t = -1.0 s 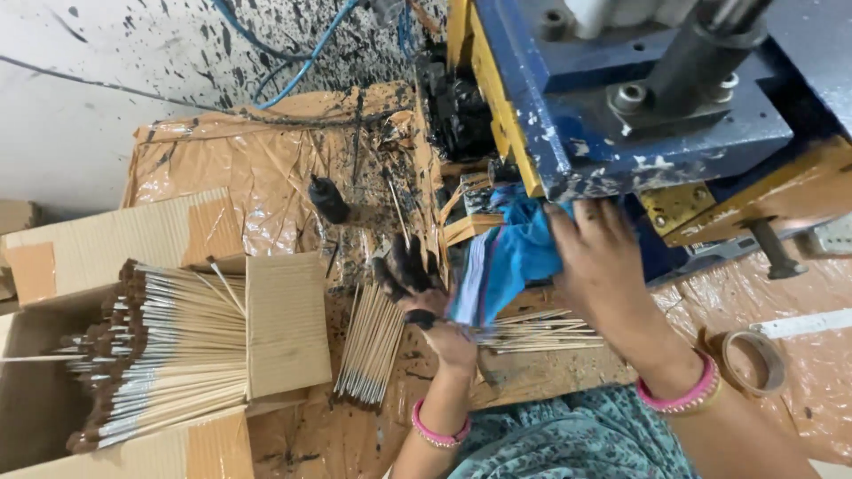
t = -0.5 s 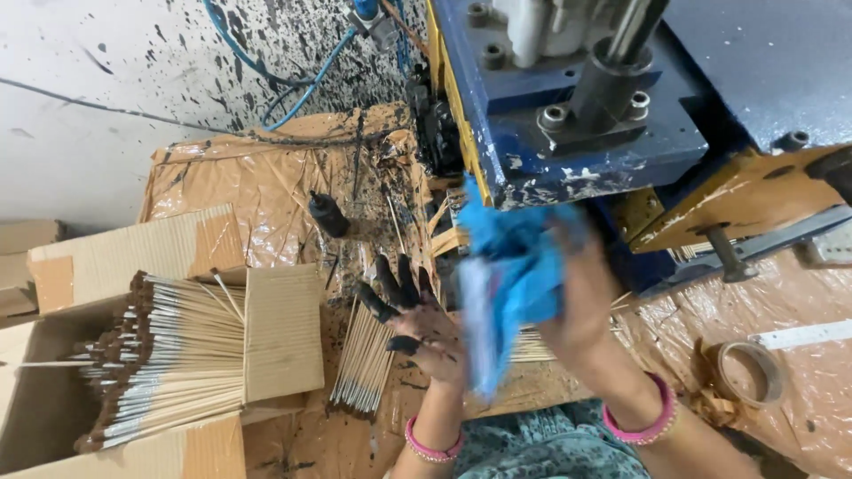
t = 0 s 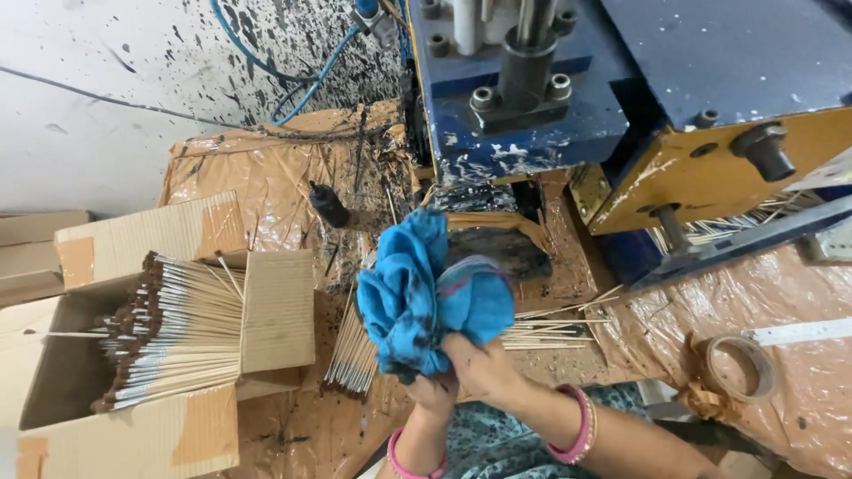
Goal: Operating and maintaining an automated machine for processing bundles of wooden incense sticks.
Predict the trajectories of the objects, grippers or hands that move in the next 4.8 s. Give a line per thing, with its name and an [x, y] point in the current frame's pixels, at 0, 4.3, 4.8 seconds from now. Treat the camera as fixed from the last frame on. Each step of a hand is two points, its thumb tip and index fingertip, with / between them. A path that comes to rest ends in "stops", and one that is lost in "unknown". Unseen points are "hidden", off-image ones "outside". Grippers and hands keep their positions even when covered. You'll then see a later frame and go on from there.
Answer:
blue cloth: [423, 295] [591, 250] [591, 250]
bundle of thin wooden brushes: [351, 346] hidden [349, 381]
right hand: [449, 334]/[434, 318] [846, 255]/outside unknown

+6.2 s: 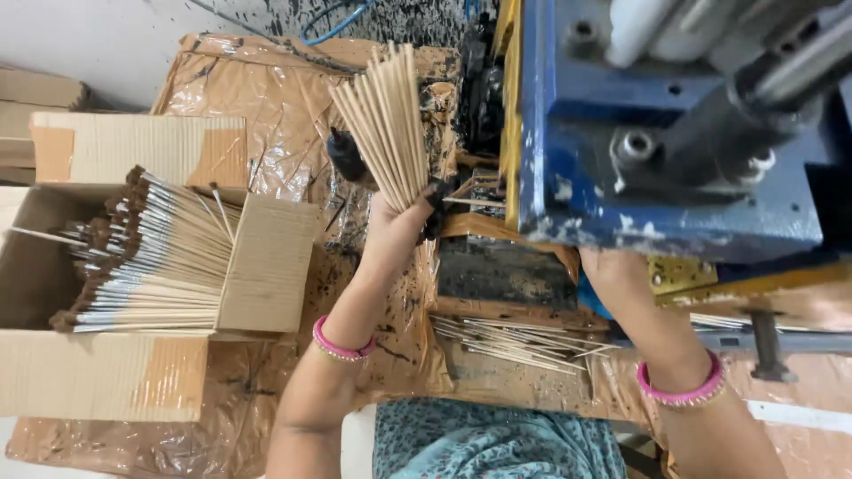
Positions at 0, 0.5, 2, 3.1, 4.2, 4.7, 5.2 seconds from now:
bundle of thin wooden brushes: [389, 137] [414, 344] [362, 324] [392, 145] [281, 355] [353, 183] [396, 150]
left hand: [429, 206]/[435, 195] [414, 353]/[423, 348] [386, 346]/[396, 338] [431, 203]/[433, 194] [353, 356]/[349, 343] [400, 244]/[406, 227] [426, 216]/[430, 209]
right hand: [581, 253]/[584, 250] [622, 361]/[630, 337] [625, 333]/[630, 323] [575, 232]/[568, 222] [665, 349]/[680, 332] [562, 267]/[548, 244] [586, 257]/[570, 221]

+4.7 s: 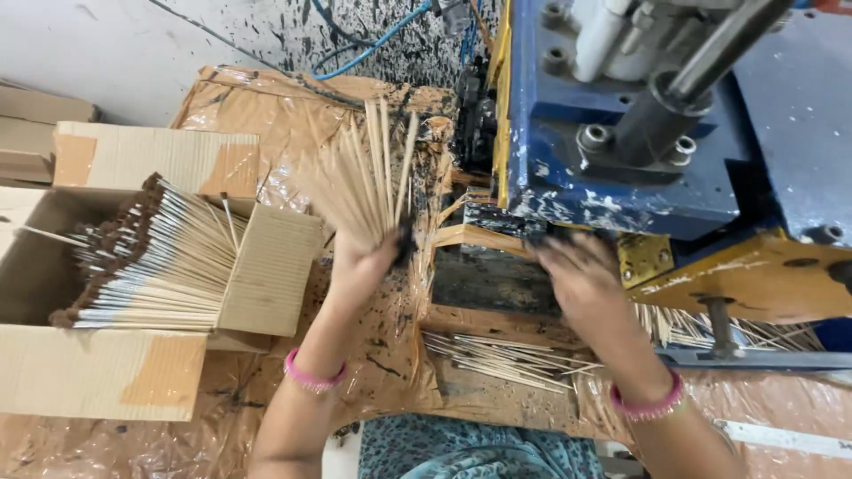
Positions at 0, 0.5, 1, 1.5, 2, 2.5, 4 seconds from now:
bundle of thin wooden brushes: [362, 184] [403, 160] [393, 156] [376, 157] [466, 330] [391, 143] [395, 153]
thin wooden brush: hidden hidden hidden hidden [514, 333] [492, 210] hidden
left hand: [400, 243]/[408, 227] [426, 222]/[430, 215] [423, 216]/[429, 200] [410, 216]/[414, 207] [425, 344]/[435, 347] [420, 208]/[426, 196] [419, 210]/[427, 200]
right hand: [549, 270]/[536, 249] [572, 265]/[558, 230] [561, 258]/[553, 228] [564, 247]/[556, 236] [570, 358]/[573, 346] [569, 246]/[547, 218] [556, 247]/[539, 223]

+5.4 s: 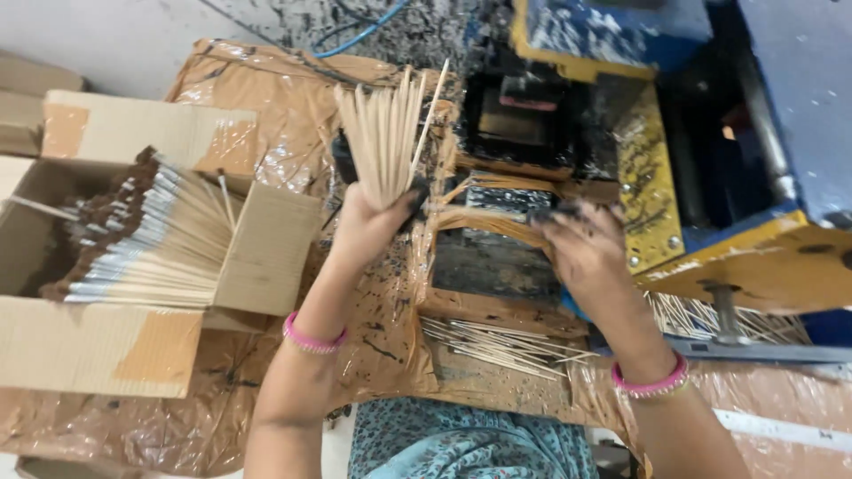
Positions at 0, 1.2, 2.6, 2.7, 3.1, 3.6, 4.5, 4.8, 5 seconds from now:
bundle of thin wooden brushes: [381, 144] [436, 311] [313, 315] [374, 322] [363, 128] [380, 130] [381, 194] [383, 117] [396, 126]
thin wooden brush: hidden hidden hidden hidden hidden hidden [476, 250] [480, 183] [487, 187]
left hand: [412, 204]/[418, 191] [396, 321]/[403, 311] [344, 332]/[348, 322] [373, 336]/[377, 325] [392, 189]/[397, 184] [415, 182]/[418, 177] [398, 238]/[406, 217] [413, 176]/[421, 165] [422, 176]/[427, 169]
right hand: [554, 244]/[542, 226] [566, 326]/[565, 292] [639, 308]/[648, 290] [577, 318]/[579, 283] [543, 228]/[525, 209] [553, 230]/[553, 222] [555, 271]/[546, 248] [556, 214]/[539, 188] [558, 223]/[548, 197]

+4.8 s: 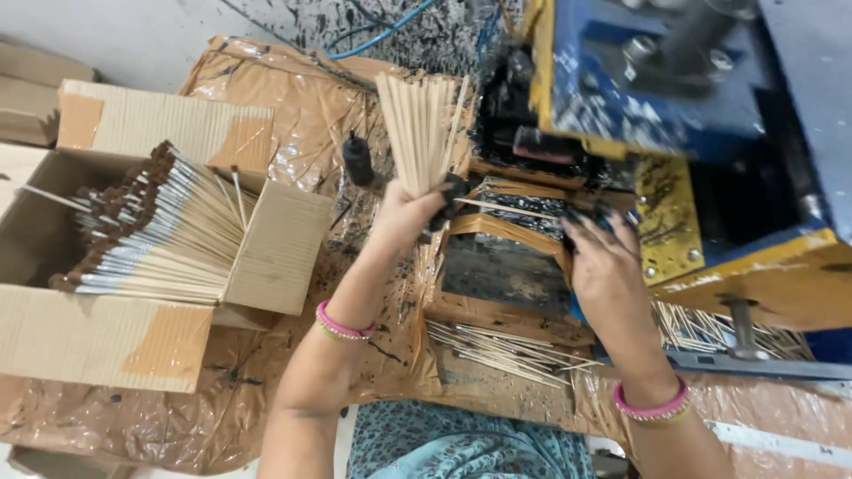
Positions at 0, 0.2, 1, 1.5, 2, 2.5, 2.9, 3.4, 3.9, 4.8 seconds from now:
bundle of thin wooden brushes: [419, 137] [430, 147] [446, 324] [418, 140] [405, 154] [404, 314] [394, 164] [428, 137] [306, 248] [421, 135]
thin wooden brush: hidden hidden [528, 331] [505, 214] [506, 208] hidden hidden hidden hidden hidden
thin wooden brush: hidden hidden hidden hidden hidden hidden [490, 234] [482, 201] hidden hidden
left hand: [442, 196]/[451, 186] [450, 197]/[456, 190] [433, 333]/[443, 328] [439, 195]/[444, 192] [440, 209]/[445, 208] [398, 335]/[404, 324] [418, 223]/[424, 217] [452, 192]/[456, 192] [360, 284]/[369, 281] [438, 192]/[439, 195]
right hand: [583, 247]/[567, 220] [583, 256]/[574, 230] [596, 363]/[603, 330] [576, 250]/[560, 225] [580, 249]/[569, 230] [605, 355]/[608, 329] [562, 269]/[547, 248] [582, 254]/[572, 229] [663, 345]/[684, 333] [573, 249]/[558, 217]

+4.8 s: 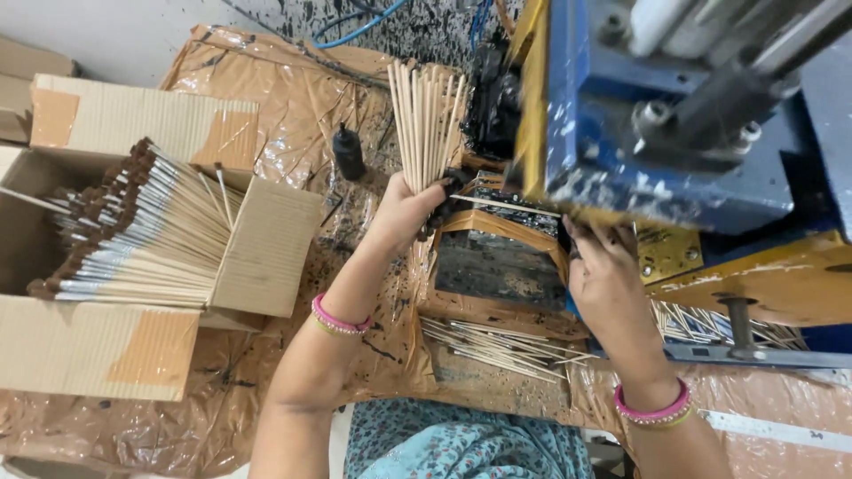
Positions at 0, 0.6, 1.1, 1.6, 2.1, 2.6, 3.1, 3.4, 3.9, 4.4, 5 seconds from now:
bundle of thin wooden brushes: [425, 130] [316, 236] [442, 208] [438, 125] [369, 244] [372, 261] [400, 195] [403, 180] [348, 201] [416, 168] [420, 135]
thin wooden brush: hidden hidden [512, 269] [484, 198] [513, 290] [508, 295] [513, 253] [513, 232] [467, 345] hidden hidden
thin wooden brush: hidden hidden hidden hidden hidden hidden hidden hidden hidden [495, 231] [504, 198]
left hand: [442, 190]/[443, 194] [361, 268]/[373, 263] [439, 258]/[451, 245] [452, 185]/[457, 184] [379, 277]/[386, 255] [404, 288]/[405, 287] [434, 236]/[436, 236] [435, 222]/[433, 229] [388, 242]/[400, 231] [424, 226]/[438, 210] [445, 181]/[449, 191]
right hand: [583, 251]/[568, 218] [676, 341]/[687, 327] [588, 298]/[582, 282] [589, 250]/[584, 227] [595, 314]/[586, 294] [589, 329]/[578, 310] [601, 291]/[592, 272] [590, 266]/[579, 246] [542, 345]/[528, 334] [562, 258]/[561, 241] [576, 232]/[573, 223]

